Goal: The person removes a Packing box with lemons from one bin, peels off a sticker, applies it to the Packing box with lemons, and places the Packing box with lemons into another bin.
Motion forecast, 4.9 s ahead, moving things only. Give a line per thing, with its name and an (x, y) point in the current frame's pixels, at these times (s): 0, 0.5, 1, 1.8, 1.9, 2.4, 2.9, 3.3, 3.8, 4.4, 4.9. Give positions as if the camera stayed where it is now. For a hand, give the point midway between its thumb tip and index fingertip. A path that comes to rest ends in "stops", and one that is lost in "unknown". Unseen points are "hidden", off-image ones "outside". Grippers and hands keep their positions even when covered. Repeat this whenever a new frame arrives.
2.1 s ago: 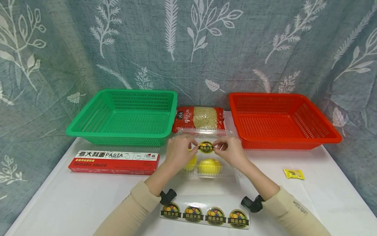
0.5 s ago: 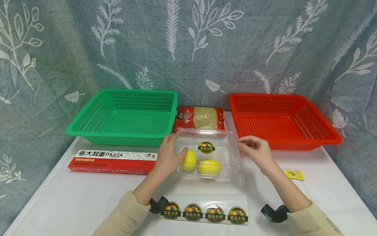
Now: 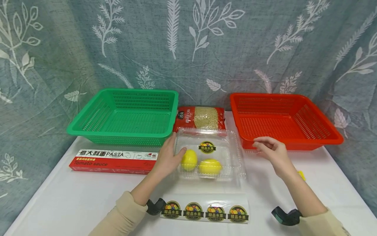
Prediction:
clear plastic box with lemons: (209, 154) (209, 154) (209, 154) (209, 154) (209, 154) (209, 153) (208, 150) (208, 149) (207, 151) (210, 151) (212, 141)
left hand: (173, 139) (172, 138) (172, 138) (173, 139) (173, 139) (173, 139) (170, 136) (170, 135) (170, 136) (169, 133) (172, 124)
right hand: (244, 142) (257, 141) (269, 142) (279, 142) (280, 142) (281, 138) stops

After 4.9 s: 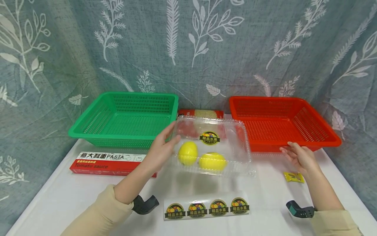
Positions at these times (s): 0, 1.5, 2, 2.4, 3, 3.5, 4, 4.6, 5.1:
clear plastic box with lemons: (211, 145) (263, 113) (270, 113) (275, 112) (274, 120) (273, 121) stops
left hand: (171, 128) (220, 99) (227, 100) (233, 102) (238, 109) (240, 112) (243, 115) (245, 116) (245, 123)

